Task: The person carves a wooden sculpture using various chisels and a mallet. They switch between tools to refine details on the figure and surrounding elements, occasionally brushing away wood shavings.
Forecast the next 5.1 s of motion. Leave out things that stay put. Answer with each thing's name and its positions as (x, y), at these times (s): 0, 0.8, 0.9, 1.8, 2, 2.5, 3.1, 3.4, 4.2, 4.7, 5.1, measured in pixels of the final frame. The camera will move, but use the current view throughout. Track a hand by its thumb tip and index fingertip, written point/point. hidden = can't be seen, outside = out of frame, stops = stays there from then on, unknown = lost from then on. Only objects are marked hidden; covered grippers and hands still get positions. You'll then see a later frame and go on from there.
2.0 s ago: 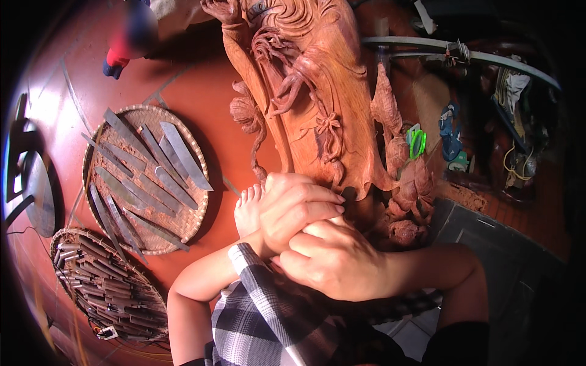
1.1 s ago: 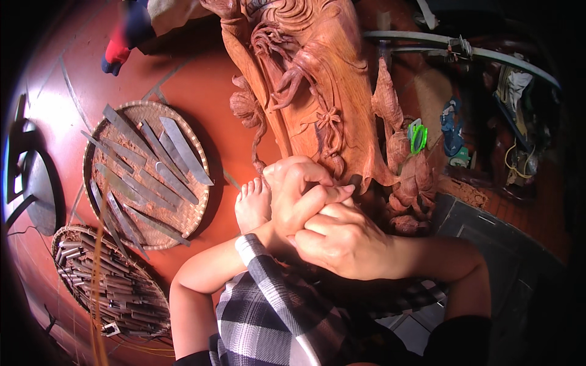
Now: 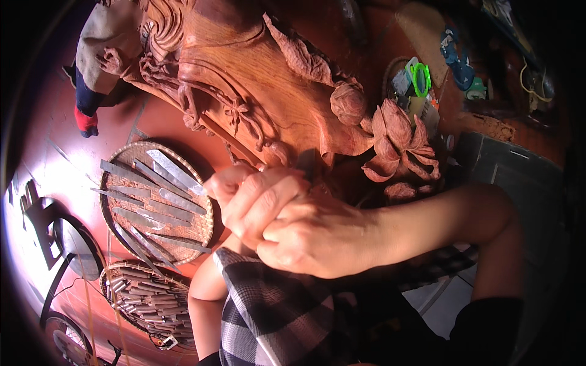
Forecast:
short angled-tip steel scraper blade: (309, 168) (307, 146) (313, 168) (316, 174) (301, 153) (310, 163) (308, 162) (308, 165) (310, 176) (310, 175) (308, 167)
left hand: (303, 200)/(293, 176) (290, 181)/(290, 146) (306, 198)/(303, 175) (309, 212)/(313, 186) (296, 199)/(296, 167) (304, 204)/(307, 179) (300, 203)/(304, 182) (297, 204)/(302, 185) (297, 214)/(301, 196) (300, 215)/(302, 197) (300, 208)/(301, 189)
right hand: (269, 260)/(269, 241) (273, 247)/(283, 240) (281, 262)/(286, 256) (303, 267)/(321, 258) (296, 257)/(311, 246) (312, 266)/(326, 253) (311, 266)/(321, 256) (312, 260)/(321, 250) (300, 268)/(313, 260) (298, 271)/(307, 260) (301, 267)/(311, 257)

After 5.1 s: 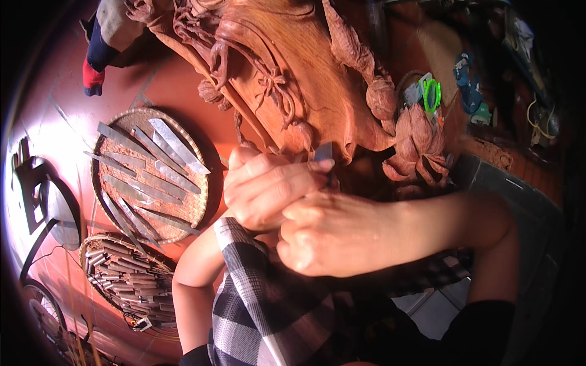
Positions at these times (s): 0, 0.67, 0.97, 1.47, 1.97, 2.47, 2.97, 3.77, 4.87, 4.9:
short angled-tip steel scraper blade: (324, 158) (318, 177) (322, 169) (326, 178) (318, 177) (326, 173) (323, 152) (326, 157) (334, 171) (331, 157)
left hand: (310, 199)/(316, 179) (302, 205)/(304, 188) (315, 197)/(312, 181) (305, 221)/(318, 192) (296, 214)/(305, 189) (305, 203)/(312, 186) (308, 185)/(316, 167) (313, 188)/(321, 169) (325, 191)/(332, 180) (325, 189)/(331, 177)
right hand: (302, 260)/(312, 251) (281, 268)/(290, 260) (293, 267)/(306, 257) (313, 264)/(317, 255) (289, 263)/(300, 256) (293, 259)/(306, 252) (298, 251)/(314, 241) (306, 260)/(327, 249) (321, 271)/(333, 256) (322, 266)/(334, 252)

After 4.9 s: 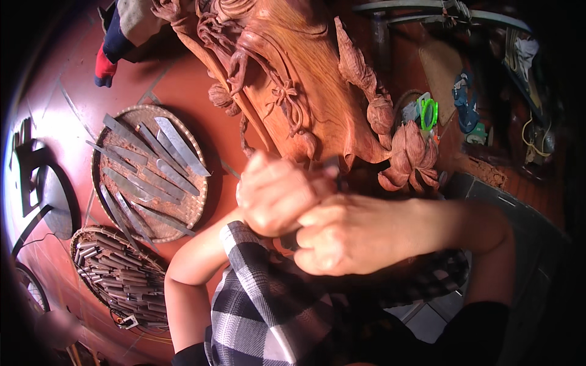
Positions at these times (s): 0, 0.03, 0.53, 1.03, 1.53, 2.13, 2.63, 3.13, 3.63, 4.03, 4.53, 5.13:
short angled-tip steel scraper blade: (331, 172) (329, 159) (335, 171) (330, 169) (325, 153) (328, 166) (327, 162) hidden hidden hidden (318, 163) (322, 157)
left hand: (322, 191)/(329, 180) (322, 189)/(329, 178) (322, 189)/(330, 179) (323, 191)/(325, 181) (320, 184)/(323, 177) (318, 188)/(319, 178) (312, 197)/(320, 175) (310, 192)/(320, 167) (306, 209)/(321, 188) (311, 245)/(314, 228) (307, 187)/(296, 171) (317, 186)/(314, 165)
right hand: (314, 268)/(327, 254) (316, 263)/(327, 250) (320, 257)/(330, 247) (313, 253)/(328, 244) (313, 251)/(327, 239) (293, 254)/(310, 246) (291, 251)/(304, 245) (286, 246)/(296, 242) (290, 272)/(303, 263) (283, 299)/(280, 289) (271, 246)/(284, 238) (287, 247)/(296, 238)

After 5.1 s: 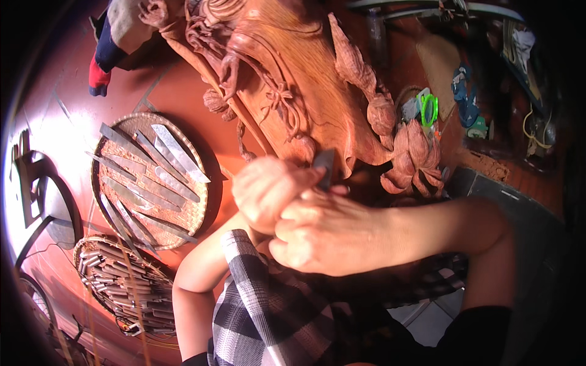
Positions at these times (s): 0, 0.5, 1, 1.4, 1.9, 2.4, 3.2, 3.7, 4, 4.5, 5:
short angled-tip steel scraper blade: (323, 168) (242, 207) (182, 236) (168, 244) (159, 241) (154, 234) (161, 240) stops
round-tip steel scraper blade: (178, 185) (178, 185) (178, 185) (178, 185) (178, 185) (178, 185) (177, 179) (309, 210) (277, 272) (297, 214) (315, 182)
left hand: (319, 198)/(316, 178) (303, 249)/(314, 228) (205, 216)/(199, 206) (181, 228)/(180, 234) (157, 234)/(160, 242) (160, 224)/(154, 227) (183, 187)/(178, 185) (283, 244)/(278, 234) (262, 248)/(265, 232) (330, 208)/(326, 195) (329, 179)/(328, 175)
right hand: (290, 261)/(299, 251) (297, 303)/(283, 293) (404, 231)/(399, 217) (394, 216)/(389, 207) (382, 225)/(384, 217) (393, 219)/(390, 210) (406, 211)/(404, 206) (299, 246)/(272, 224) (304, 261)/(298, 256) (276, 276)/(271, 270) (279, 246)/(293, 245)

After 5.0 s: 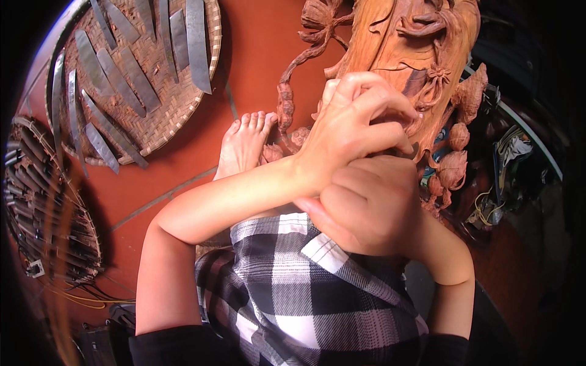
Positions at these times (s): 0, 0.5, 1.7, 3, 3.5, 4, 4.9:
round-tip steel scraper blade: (403, 152) (410, 142) (439, 161) (472, 218) (154, 179) (119, 154) (163, 89)
left hand: (393, 155)/(399, 151) (393, 150)/(397, 142) (380, 154)/(380, 145) (345, 197)/(348, 190) (135, 165)/(129, 165) (108, 128)/(101, 134) (145, 104)/(137, 114)
right hand: (306, 205)/(342, 209) (315, 191)/(340, 189) (307, 225)/(320, 209) (299, 311)/(296, 281) (377, 265)/(375, 255) (379, 250)/(386, 241) (379, 261)/(383, 245)

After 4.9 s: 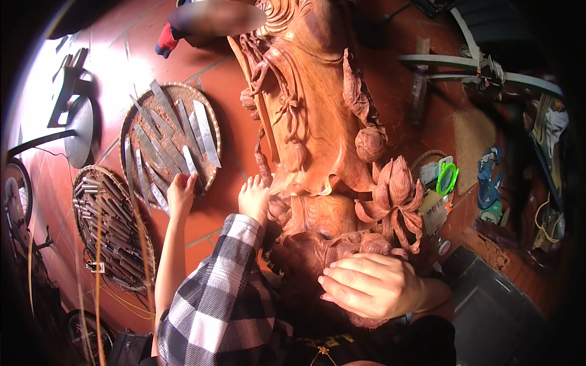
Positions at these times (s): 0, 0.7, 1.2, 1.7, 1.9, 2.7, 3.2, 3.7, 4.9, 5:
short angled-tip steel scraper blade: (159, 197) (159, 197) (159, 197) (159, 197) (159, 197) (268, 197) (283, 181) (292, 161) (293, 141) (298, 181)
left hand: (194, 174)/(191, 181) (171, 196)/(168, 201) (167, 209)/(167, 216) (164, 194)/(163, 200) (150, 195)/(149, 197) (232, 204)/(223, 199) (231, 196)/(237, 175) (311, 175)/(289, 157) (306, 163)/(284, 149) (312, 176)/(285, 165)
right hand: (330, 298)/(329, 280) (326, 303)/(328, 284) (325, 300)/(328, 284) (328, 293)/(332, 277) (336, 291)/(336, 281) (231, 259)/(219, 223) (224, 268)/(225, 236) (253, 241)/(262, 235) (252, 213)/(257, 208) (253, 243)/(259, 237)

